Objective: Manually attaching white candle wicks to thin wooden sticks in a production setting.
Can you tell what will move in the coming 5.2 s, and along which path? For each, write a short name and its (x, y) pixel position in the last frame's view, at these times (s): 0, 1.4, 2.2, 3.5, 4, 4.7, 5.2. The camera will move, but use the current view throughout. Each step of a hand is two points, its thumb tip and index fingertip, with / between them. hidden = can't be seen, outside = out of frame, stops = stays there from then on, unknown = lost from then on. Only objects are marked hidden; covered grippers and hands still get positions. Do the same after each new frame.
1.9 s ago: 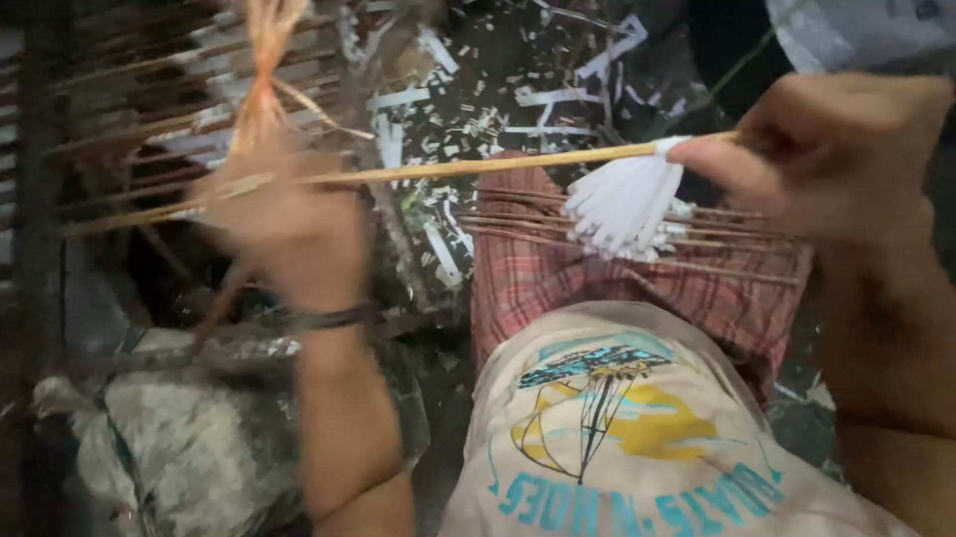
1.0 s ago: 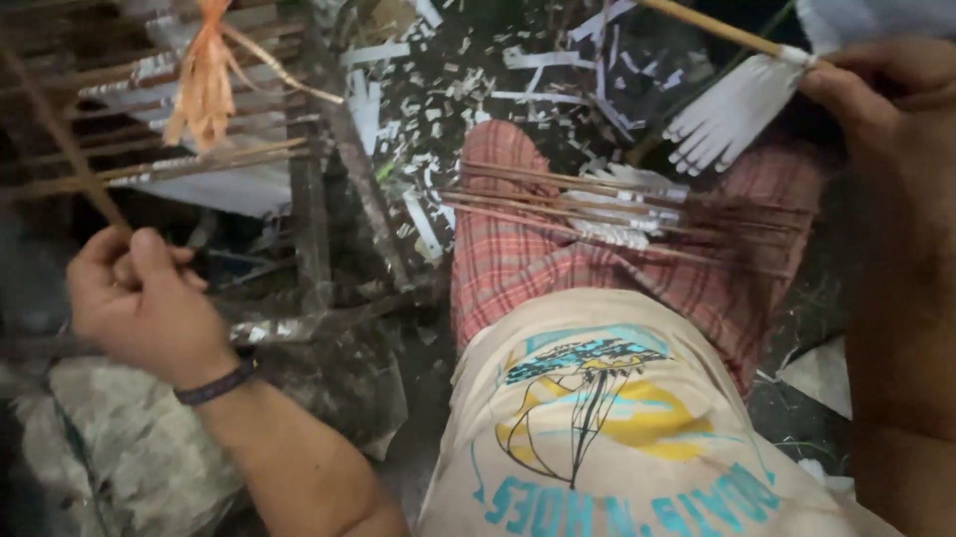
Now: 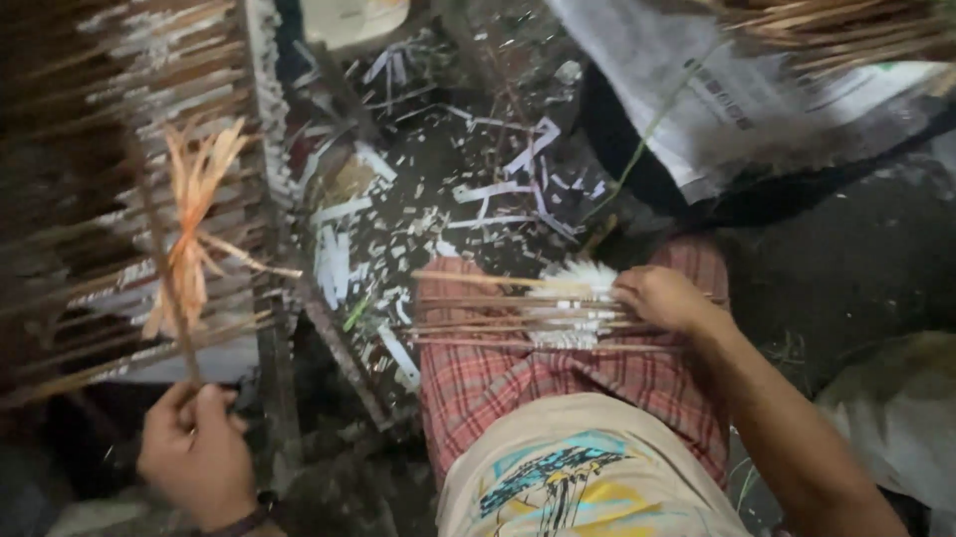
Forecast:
light wooden stick with white wicks: (538, 283) (537, 321) (527, 303) stops
bare brown wooden stick: (164, 268) (536, 285) (518, 269) hidden hidden hidden hidden
tan wooden stick with white wicks: (134, 358) hidden hidden (126, 343) (79, 397) (98, 249) (555, 269)
long yellow stick with white wicks: (137, 367) hidden hidden (125, 355) (64, 415) (127, 260) (572, 282)
left hand: (206, 392)/(200, 383) (492, 324)/(484, 325) (472, 251)/(515, 226) (240, 310)/(243, 311) (159, 361)/(181, 361) (234, 476)/(250, 451) (436, 428)/(422, 429)
right hand: (614, 295)/(618, 294) (605, 320)/(608, 314) (622, 320)/(643, 322) unknown

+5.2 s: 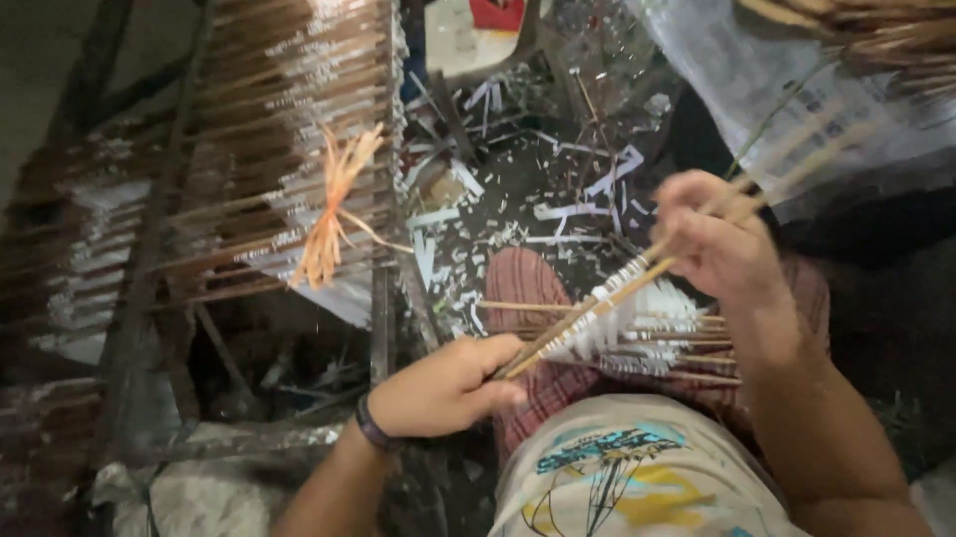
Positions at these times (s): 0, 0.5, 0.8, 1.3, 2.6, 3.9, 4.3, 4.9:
tan wooden stick with white wicks: (642, 261) (622, 244) (617, 217) (621, 236) (616, 253) (617, 243) (593, 218) (568, 203)
long yellow stick with white wicks: (657, 272) (667, 286) (666, 313) (663, 352) (659, 354) (661, 325) (661, 280) (678, 229)
left hand: (526, 390)/(512, 391) (460, 270)/(444, 265) (459, 278)/(445, 275) (465, 289)/(449, 290) (478, 293)/(465, 293) (494, 287)/(482, 285) (485, 271)/(491, 275) (493, 257)/(473, 262)
right hand: (685, 218)/(667, 212) (657, 314)/(651, 189) (602, 276)/(615, 231) (587, 293)/(605, 285) (587, 303)/(578, 280) (590, 288)/(593, 250) (597, 294)/(592, 262) (604, 287)/(606, 233)

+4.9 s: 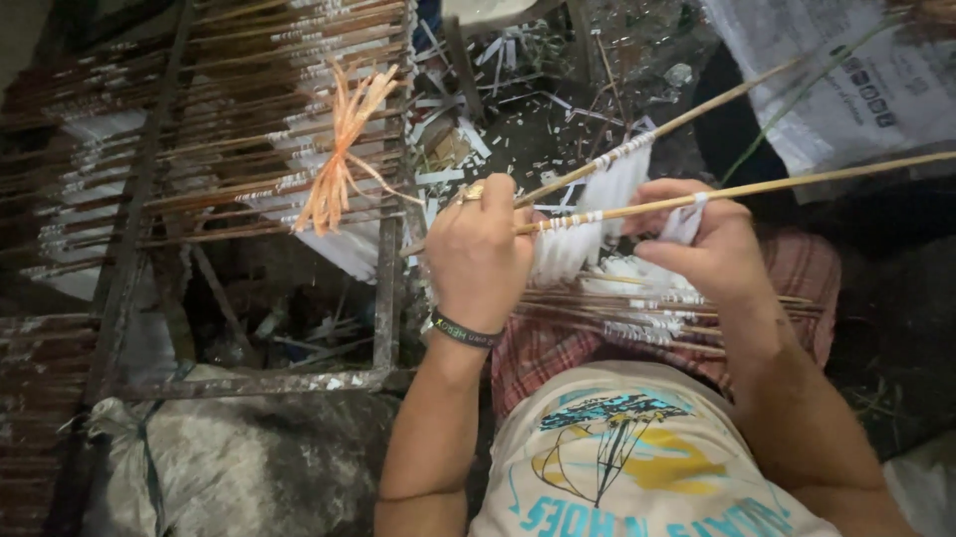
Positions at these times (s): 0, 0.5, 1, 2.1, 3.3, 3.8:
tan wooden stick with white wicks: (612, 157) (597, 152) (597, 161) (600, 159) (616, 196) (651, 229)
long yellow stick with white wicks: (732, 192) (732, 175) (731, 182) (723, 176) (735, 278) (782, 353)
small bunch of white wicks: (683, 224) (643, 245) (653, 220) (735, 211) (871, 251) (839, 247)
left hand: (523, 211)/(503, 214) (514, 205)/(491, 202) (522, 209)/(506, 214) (500, 223)/(483, 224) (469, 264)/(465, 272) (495, 272)/(488, 282)
right hand: (635, 253)/(643, 196) (621, 252)/(633, 214) (603, 256)/(617, 226) (740, 171)/(774, 176) outside (933, 143)/(917, 157)

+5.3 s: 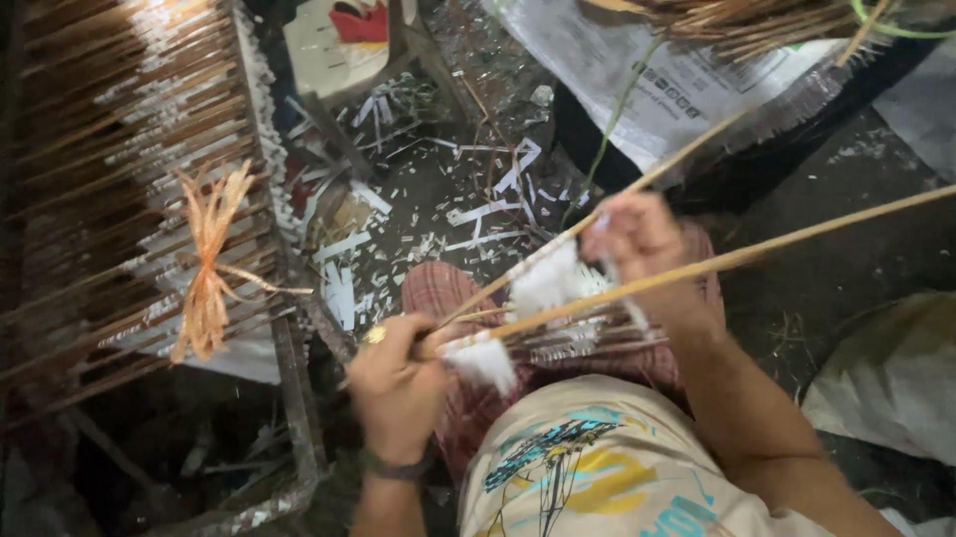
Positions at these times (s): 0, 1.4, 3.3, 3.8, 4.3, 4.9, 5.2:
tan wooden stick with white wicks: (553, 246) (555, 201) hidden hidden hidden (499, 111) (501, 123)
long yellow stick with white wicks: (680, 273) (526, 249) (140, 308) (131, 307) stops
dark brown stick with white wicks: (149, 367) (149, 367) (149, 367) (132, 348) (8, 382) (362, 138) (463, 164)
left hand: (440, 323)/(437, 331) (395, 252)/(366, 213) (141, 317)/(139, 290) (150, 353)/(143, 350) (85, 415)/(50, 414) (417, 256)/(397, 247) (460, 245)/(451, 251)
right hand: (600, 230)/(606, 216) (602, 201)/(614, 206) unknown

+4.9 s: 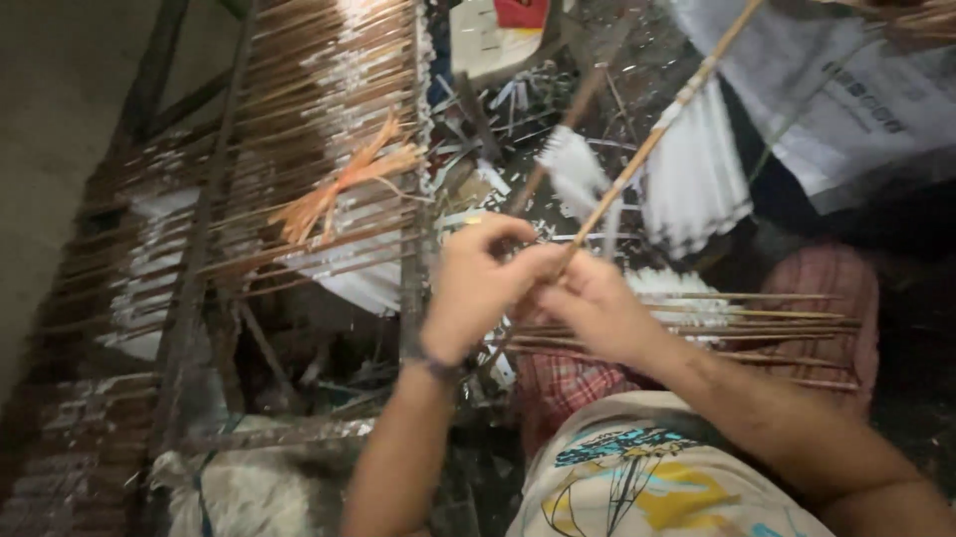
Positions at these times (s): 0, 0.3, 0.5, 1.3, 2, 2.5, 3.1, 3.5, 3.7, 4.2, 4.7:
tan wooden stick with white wicks: (665, 122) (662, 134) (668, 180) (612, 305) (609, 328) (610, 327) (605, 328) stops
dark brown stick with white wicks: (556, 142) (627, 174) (600, 208) (596, 250) (589, 255) (585, 255) (577, 261) (570, 267) (569, 268) (564, 273) (567, 276)
left hand: (555, 251)/(536, 239) (592, 247)/(581, 251) (586, 261)/(572, 266) (536, 255)/(513, 292) (524, 273)/(504, 304) (523, 274)/(501, 303) (522, 279)/(502, 307) (526, 282)/(504, 307) (529, 282)/(508, 306) (530, 283)/(508, 307) (537, 285)/(514, 306)
right hand: (533, 290)/(530, 279) (544, 308)/(522, 283) (575, 347)/(575, 335) (755, 224)/(737, 221) (650, 285)/(649, 260) (637, 290)/(658, 290) (636, 300)/(641, 276) (641, 290)/(635, 266) (631, 303)/(634, 283) (640, 313)/(645, 296) (630, 310)/(629, 292)

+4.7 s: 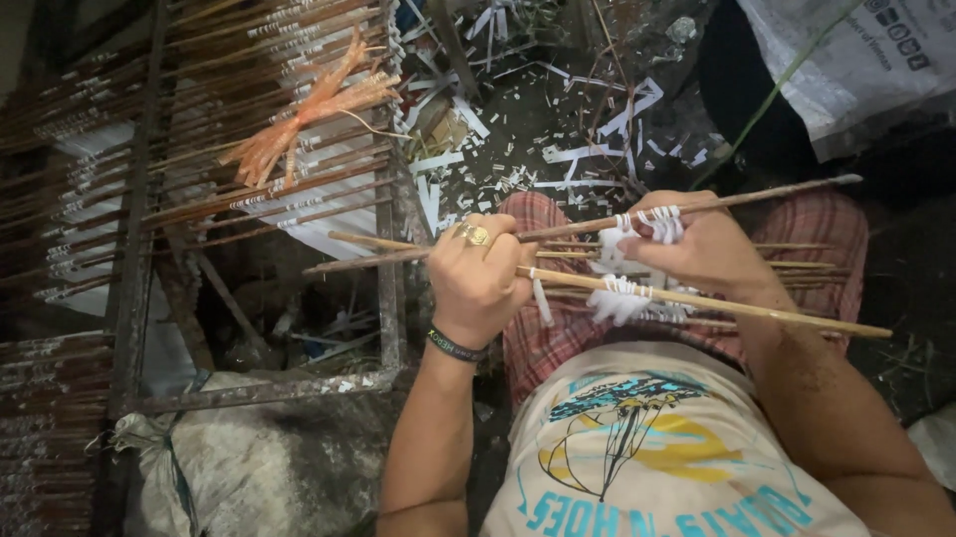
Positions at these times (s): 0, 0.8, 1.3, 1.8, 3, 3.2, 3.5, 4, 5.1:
tan wooden stick with white wicks: (609, 285) (610, 280) (619, 224) (586, 200) (586, 205) (591, 207) (602, 210) (602, 215) (641, 302)
dark brown stick with white wicks: (586, 227) (583, 223) (571, 185) (546, 170) (538, 183) (552, 180) (552, 189) (553, 192) (605, 232)
small bunch of white wicks: hidden hidden (661, 238) (697, 215) (734, 210) (752, 190) (764, 201) (777, 201) (846, 231)
left hand: (539, 236)/(510, 260) (540, 232)/(509, 259) (527, 200)/(517, 233) (513, 198)/(495, 219) (511, 204)/(496, 231) (515, 198)/(499, 232) (525, 205)/(510, 240) (531, 218)/(510, 248) (537, 259)/(507, 289)
right hand: (632, 262)/(632, 242) (622, 255)/(627, 225) (638, 245)/(644, 217) (674, 225)/(680, 194) (751, 174)/(762, 157) (773, 158)/(817, 156) (795, 142)/(820, 159) (828, 152)/(823, 166) (923, 122)/(927, 141)

